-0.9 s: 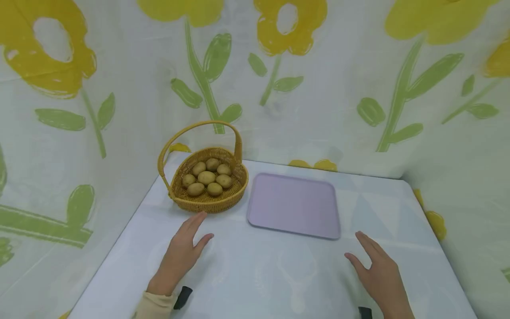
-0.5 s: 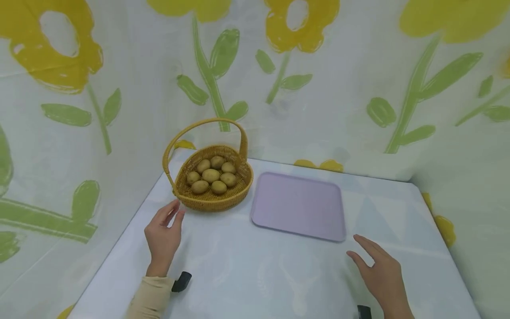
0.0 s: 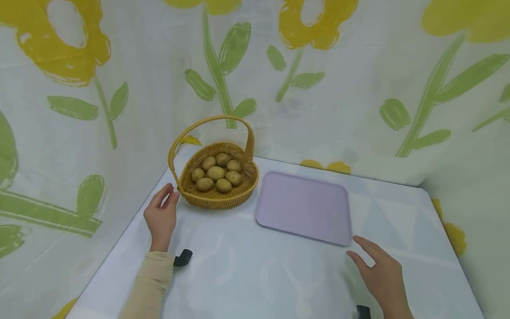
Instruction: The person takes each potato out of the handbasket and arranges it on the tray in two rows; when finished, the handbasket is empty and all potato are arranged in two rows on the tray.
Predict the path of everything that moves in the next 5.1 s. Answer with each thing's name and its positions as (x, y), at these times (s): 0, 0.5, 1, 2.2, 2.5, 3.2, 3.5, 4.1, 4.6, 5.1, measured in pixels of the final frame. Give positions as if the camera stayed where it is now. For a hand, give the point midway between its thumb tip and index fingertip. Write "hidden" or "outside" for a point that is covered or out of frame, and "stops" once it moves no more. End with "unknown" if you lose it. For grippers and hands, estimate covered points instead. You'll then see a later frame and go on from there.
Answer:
right hand: (352, 247) (343, 237) (329, 224) (284, 185) (270, 175) (246, 165) (236, 162) (225, 161) (217, 160) (215, 157)

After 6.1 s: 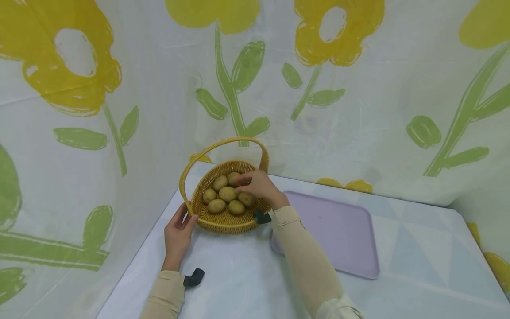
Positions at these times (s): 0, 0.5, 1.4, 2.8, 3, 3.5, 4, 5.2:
yellow-brown potato: (246, 198) (246, 198) (245, 200) (242, 198) (241, 198) (238, 191) (238, 187) (266, 183)
right hand: (232, 187) (237, 194) (237, 200) (234, 199) (233, 197) (230, 190) (231, 186) (261, 179)

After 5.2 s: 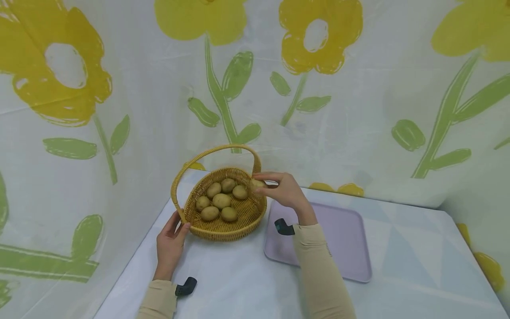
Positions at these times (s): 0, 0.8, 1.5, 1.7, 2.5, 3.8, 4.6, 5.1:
yellow-brown potato: (257, 188) (273, 192) (277, 196) (278, 197) (279, 201) (279, 204) stops
right hand: (253, 185) (268, 189) (272, 194) (273, 195) (273, 199) stops

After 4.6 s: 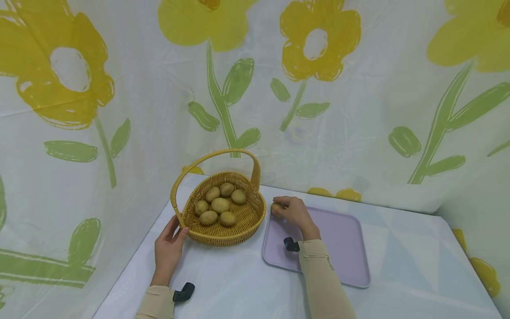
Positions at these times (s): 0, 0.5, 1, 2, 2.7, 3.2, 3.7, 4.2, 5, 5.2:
right hand: (271, 207) (273, 204) (272, 199) (255, 192) (243, 190) (236, 192) (230, 196) (227, 194) (224, 194) (224, 198)

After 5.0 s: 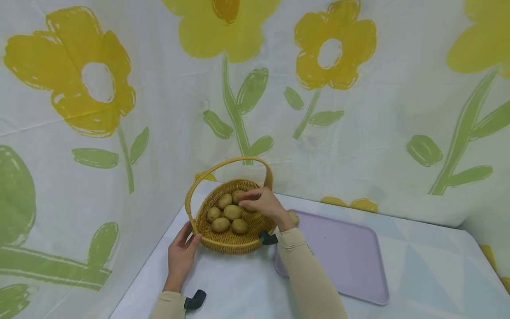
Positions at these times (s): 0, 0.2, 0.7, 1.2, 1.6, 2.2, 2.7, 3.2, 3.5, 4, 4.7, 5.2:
yellow-brown potato: (240, 226) (240, 226) (240, 226) (240, 226) (240, 226) (240, 226) (240, 229) (240, 230) (240, 231) (239, 230) (237, 219) (236, 215)
right hand: (237, 202) (236, 205) (232, 213) (232, 219) (232, 221) (232, 224) (232, 229) (233, 231) (233, 232) (231, 231) (230, 218) (230, 212)

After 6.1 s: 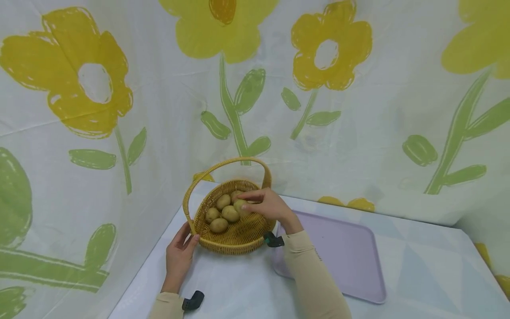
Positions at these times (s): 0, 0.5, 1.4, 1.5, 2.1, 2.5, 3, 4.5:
yellow-brown potato: (241, 207) (254, 204) (283, 199) (287, 200) (303, 207) (307, 210) (310, 215) (307, 223)
right hand: (237, 202) (250, 198) (280, 196) (285, 197) (300, 203) (305, 207) (307, 211) (303, 219)

